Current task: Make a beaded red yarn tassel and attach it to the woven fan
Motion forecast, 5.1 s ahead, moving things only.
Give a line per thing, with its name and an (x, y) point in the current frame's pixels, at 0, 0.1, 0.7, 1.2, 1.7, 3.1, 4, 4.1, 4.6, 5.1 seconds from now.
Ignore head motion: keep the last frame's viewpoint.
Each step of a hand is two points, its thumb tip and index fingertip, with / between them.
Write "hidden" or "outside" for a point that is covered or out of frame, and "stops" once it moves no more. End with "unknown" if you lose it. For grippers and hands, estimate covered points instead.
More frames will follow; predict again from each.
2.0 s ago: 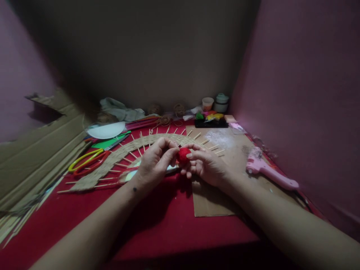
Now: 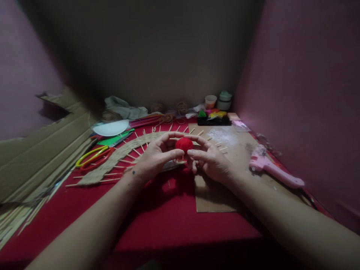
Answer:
red yarn ball: (184, 146) (184, 146) (187, 146) (184, 153) (186, 154) (195, 142) (219, 130) (217, 125) (185, 120) (181, 120)
left hand: (185, 153)/(186, 137) (185, 152)/(185, 138) (184, 150)/(185, 138) (172, 138)/(172, 144) (182, 154)/(186, 146) (165, 134)/(164, 139) (132, 115)/(130, 123) (130, 115)/(128, 122) (127, 113)/(125, 120) (113, 112)/(113, 119)
right hand: (187, 153)/(183, 138) (187, 153)/(182, 138) (187, 153)/(186, 141) (185, 164)/(183, 146) (188, 166)/(183, 145) (199, 136)/(199, 137) (208, 128)/(216, 126) (208, 123)/(216, 120) (180, 126)/(175, 114) (173, 127)/(176, 129)

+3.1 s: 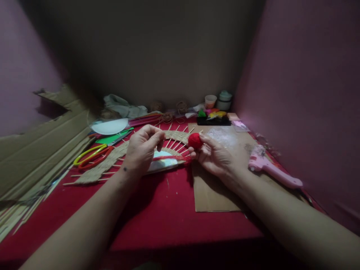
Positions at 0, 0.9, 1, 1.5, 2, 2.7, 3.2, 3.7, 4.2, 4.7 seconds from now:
red yarn ball: (195, 142) (219, 130) (217, 125) (184, 120) (181, 120) stops
left hand: (165, 133)/(163, 138) (131, 113)/(129, 121) (129, 113)/(127, 120) (126, 112)/(124, 118) (112, 110)/(112, 117) (125, 113)/(125, 121) (185, 143)/(181, 150) (192, 140)/(186, 147) (184, 136)/(176, 142) (178, 136)/(172, 131)
right hand: (198, 135)/(198, 137) (207, 127)/(216, 126) (207, 122)/(215, 119) (179, 125)/(175, 113) (173, 126)/(175, 128) (174, 138)/(173, 142) (186, 195)/(179, 197) (186, 221)/(175, 222) (186, 226)/(176, 227) (200, 225)/(187, 213)

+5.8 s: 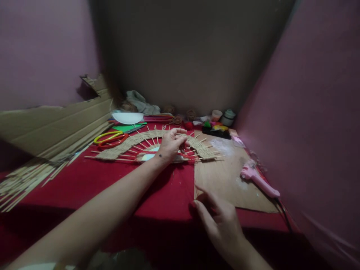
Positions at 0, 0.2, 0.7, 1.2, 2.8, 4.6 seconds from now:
right hand: (199, 200)/(194, 189) (227, 176)/(228, 168) (183, 142)/(185, 141) (187, 145)/(190, 144) (192, 140)/(199, 144) (195, 143)/(201, 145)

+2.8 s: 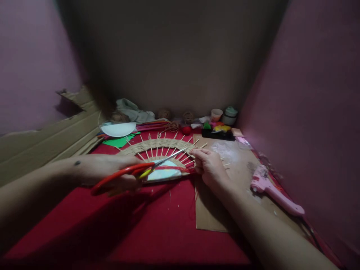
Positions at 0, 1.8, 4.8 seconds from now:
right hand: (189, 152)/(197, 156) (192, 156)/(200, 158) (187, 160)/(188, 162)

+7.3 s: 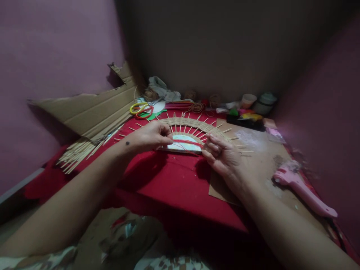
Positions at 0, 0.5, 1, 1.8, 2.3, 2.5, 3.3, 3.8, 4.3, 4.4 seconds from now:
cut piece of red yarn: (184, 149) (180, 148) (179, 146) (180, 144) (179, 144) (179, 144) (180, 146) (181, 147) (182, 150) (182, 150)
left hand: (172, 144)/(171, 144) (170, 137)/(172, 139) (170, 133)/(171, 135) (175, 133)/(177, 134) (173, 130)/(176, 133) (172, 131)/(175, 134) (179, 140)/(175, 143) (178, 139)/(175, 143) (181, 143)/(177, 145) (183, 143)/(178, 145)
right hand: (208, 136)/(211, 139) (197, 131)/(200, 133) (192, 134)/(194, 136) (187, 138)/(188, 140) stops

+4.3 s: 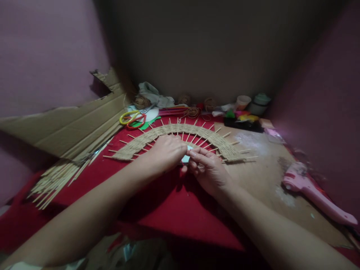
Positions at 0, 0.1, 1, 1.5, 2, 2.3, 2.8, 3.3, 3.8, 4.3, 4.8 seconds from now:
bundle of red yarn strands: (187, 152) (187, 152) (184, 150) (180, 151) (182, 151) (182, 151) (182, 151) (181, 151) (183, 151) (179, 146) (181, 149)
cut piece of red yarn: (183, 164) (183, 164) (180, 158) (180, 158) (180, 158) (180, 157) (181, 157) (183, 157) (181, 159) (181, 154) (182, 154)
left hand: (181, 154)/(176, 156) (182, 153)/(177, 156) (175, 148)/(174, 152) (175, 142)/(174, 144) (175, 145)/(176, 147) (173, 145)/(172, 146) (179, 142)/(176, 146) (178, 142)/(177, 144) (178, 152)/(176, 154) (174, 147)/(174, 151) (181, 152)/(178, 154)
right hand: (189, 152)/(191, 155) (189, 153)/(191, 155) (172, 190)/(171, 198) (173, 185)/(171, 191) (174, 185)/(172, 190) (174, 184)/(172, 190) (175, 184)/(173, 191) (175, 185)/(173, 190) (175, 183)/(171, 188) (183, 167)/(179, 172) (186, 157)/(181, 159)

